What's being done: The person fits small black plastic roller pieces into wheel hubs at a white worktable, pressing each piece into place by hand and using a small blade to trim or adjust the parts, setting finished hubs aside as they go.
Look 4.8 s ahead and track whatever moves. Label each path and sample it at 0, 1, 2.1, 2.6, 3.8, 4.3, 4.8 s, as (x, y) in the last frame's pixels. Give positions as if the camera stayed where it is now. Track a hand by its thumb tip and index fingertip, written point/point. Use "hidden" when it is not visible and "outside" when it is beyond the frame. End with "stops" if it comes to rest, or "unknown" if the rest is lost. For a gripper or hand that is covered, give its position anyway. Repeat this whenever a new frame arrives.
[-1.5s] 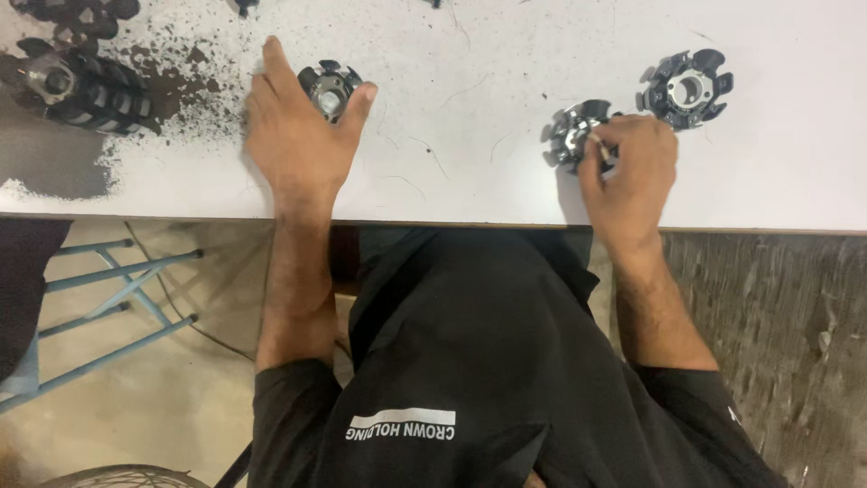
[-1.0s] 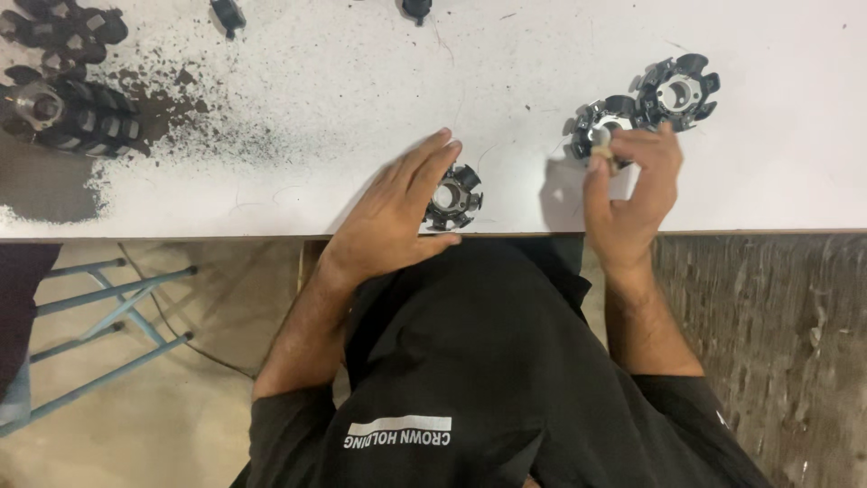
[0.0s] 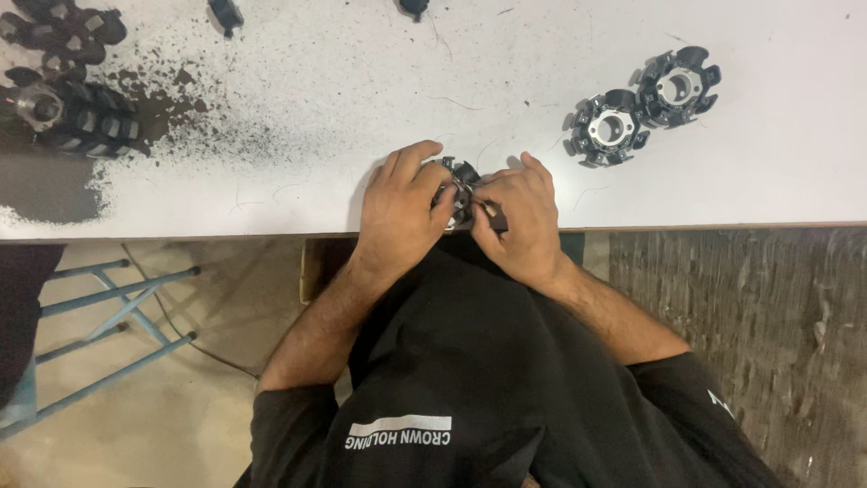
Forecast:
black wheel hub with metal center: (455, 194) (440, 259) (481, 207) (475, 189) (434, 190) (434, 210) (445, 213)
small blade with taped handle: (478, 199) (456, 276) (516, 204) (511, 186) (448, 187) (457, 213) (449, 218)
left hand: (453, 196)/(446, 181) (438, 252)/(430, 251) (467, 204)/(458, 188) (468, 190)/(455, 168) (416, 181)/(413, 167) (422, 203)/(418, 192) (428, 211)/(428, 202)
right hand: (479, 211)/(480, 198) (460, 272)/(462, 264) (511, 206)/(513, 196) (503, 190)/(507, 176) (448, 200)/(448, 182) (447, 210)/(451, 200) (451, 222)/(454, 215)

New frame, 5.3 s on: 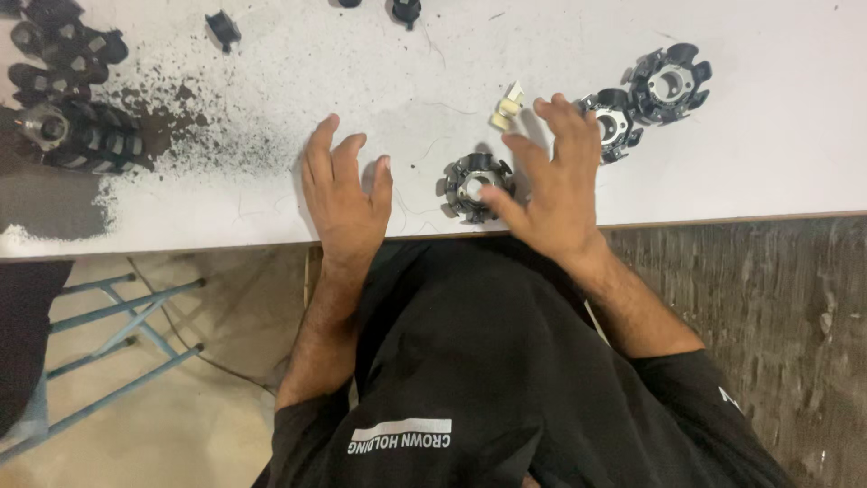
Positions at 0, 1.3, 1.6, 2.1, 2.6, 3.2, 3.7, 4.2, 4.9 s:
small blade with taped handle: (509, 106) (509, 106) (509, 106) (509, 106) (462, 143) (597, 155) (555, 187) (540, 209) (499, 240)
black wheel hub with metal center: (47, 129) (47, 129) (47, 129) (47, 129) (99, 129) (379, 166) (449, 214) (447, 217) (460, 226)
black wheel hub with metal center: (88, 138) (88, 138) (88, 138) (88, 138) (141, 135) (249, 186) (338, 229) stops
black wheel hub with metal center: (123, 145) (123, 145) (123, 145) (123, 145) (174, 139) hidden hidden hidden hidden
left hand: (384, 162)/(361, 142) (372, 194)/(353, 171) (312, 208)/(286, 190) (254, 163)/(229, 152) (118, 72)/(16, 63) (420, 207)/(371, 99) (484, 248)/(459, 156) (458, 229)/(442, 216) (466, 240)/(459, 215)

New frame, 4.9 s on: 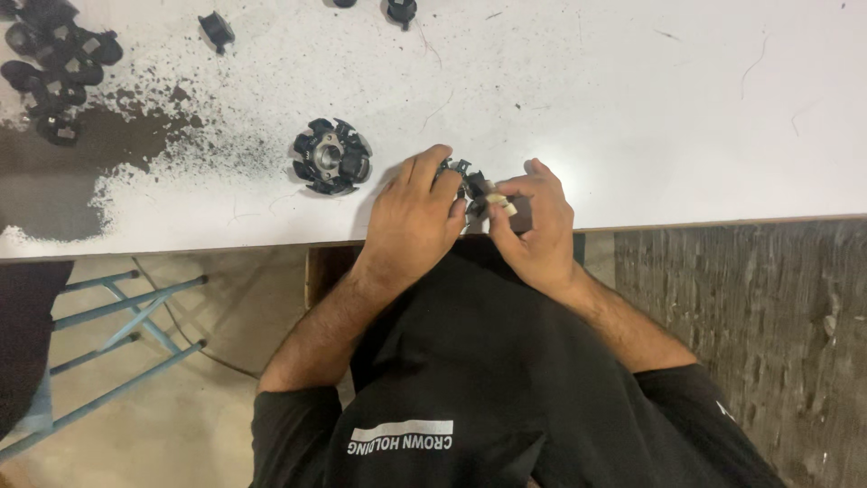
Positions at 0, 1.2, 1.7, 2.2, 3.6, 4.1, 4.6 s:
small blade with taped handle: (497, 201) (482, 235) (489, 239) (504, 235) (471, 230) (599, 171) (517, 222)
black wheel hub with metal center: (459, 195) (455, 222) (467, 231) (466, 233) (460, 230) (576, 170) (629, 122)
black wheel hub with metal center: (329, 156) (329, 156) (329, 156) (329, 156) (329, 156) (328, 219) (475, 254)
left hand: (464, 205)/(457, 178) (456, 221)/(449, 219) (466, 230)/(461, 231) (459, 218)/(453, 207) (446, 232)/(443, 222) (359, 226)/(353, 149) (494, 250)/(463, 213)
right hand: (497, 206)/(505, 188) (477, 236)/(480, 224) (491, 243)/(488, 233) (496, 231)/(500, 222) (474, 240)/(472, 231) (592, 174)/(599, 166) (518, 226)/(527, 215)

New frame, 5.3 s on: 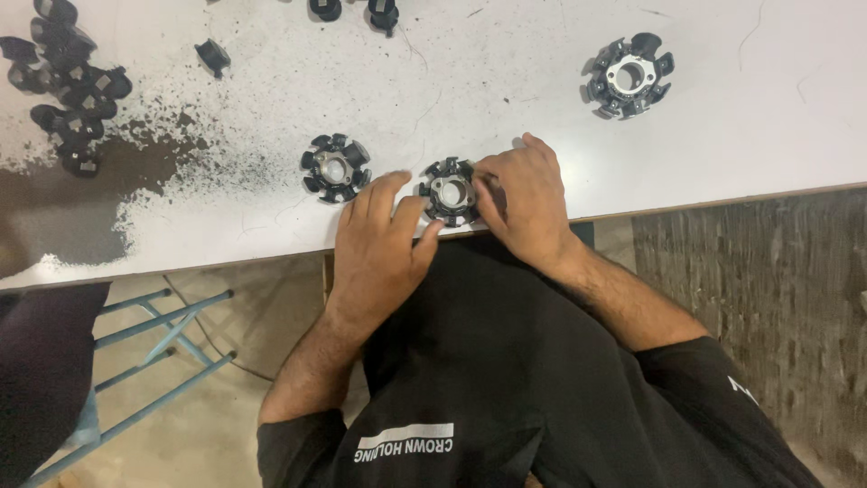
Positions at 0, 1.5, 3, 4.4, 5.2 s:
small blade with taped handle: (485, 179) (469, 192) (473, 172) (481, 183) (477, 187)
left hand: (435, 226)/(424, 209) (441, 185)/(433, 186) (424, 168)/(423, 157) (437, 184)/(435, 174) (435, 175)/(431, 164)
right hand: (481, 185)/(482, 171) (465, 196)/(466, 184) (466, 177)/(467, 163) (473, 183)/(474, 170) (469, 185)/(471, 176)

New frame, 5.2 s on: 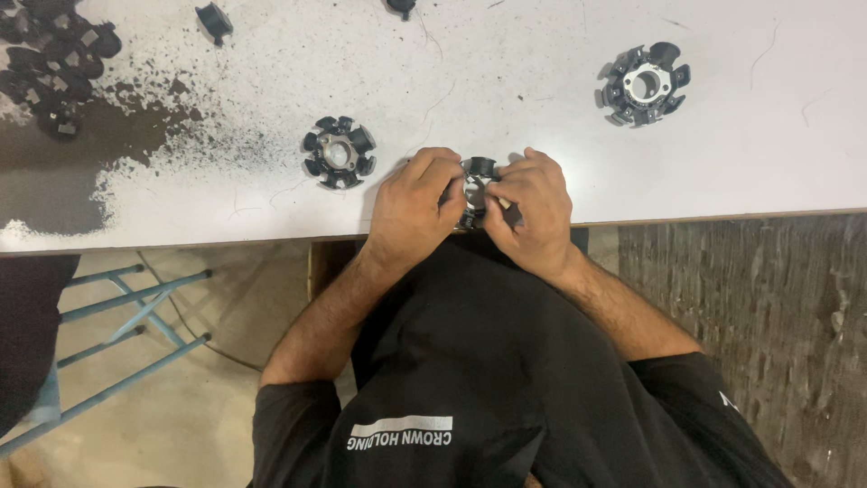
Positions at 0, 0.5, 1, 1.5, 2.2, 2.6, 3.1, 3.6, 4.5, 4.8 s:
small blade with taped handle: (499, 199) (499, 200) (487, 195) (559, 162) (498, 177) (495, 175) (487, 188) stops
black wheel hub with metal center: (474, 192) (473, 194) (480, 192) (535, 157) (616, 103) stops
black wheel hub with metal center: (339, 152) (339, 152) (339, 152) (339, 152) (459, 182) (453, 183) (458, 180) (453, 178) stops
left hand: (456, 183)/(454, 173) (452, 188)/(453, 178) (461, 194)/(459, 184) (416, 173)/(390, 144) (479, 199)/(456, 173) (424, 205)/(418, 190) (464, 183)/(458, 163) (461, 183)/(457, 172) (451, 175)/(444, 168) (458, 185)/(453, 180)
right hand: (489, 196)/(494, 188) (490, 199)/(494, 191) (487, 201)/(491, 192) (546, 157)/(548, 147) (496, 181)/(501, 167) (489, 181)/(493, 166) (487, 193)/(491, 179) (479, 186)/(482, 177) stops

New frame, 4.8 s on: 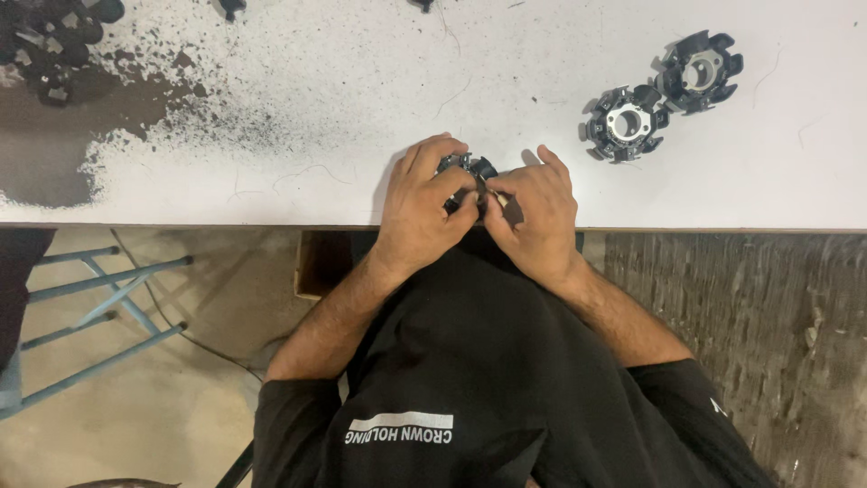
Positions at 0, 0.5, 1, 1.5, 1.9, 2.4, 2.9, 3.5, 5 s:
left hand: (469, 193)/(466, 189) (460, 183)/(454, 182) (465, 189)/(458, 179) (467, 195)/(465, 189) (467, 186)/(460, 178) (468, 193)/(465, 180) (470, 191)/(468, 180) (465, 194)/(462, 186) (465, 193)/(448, 172)

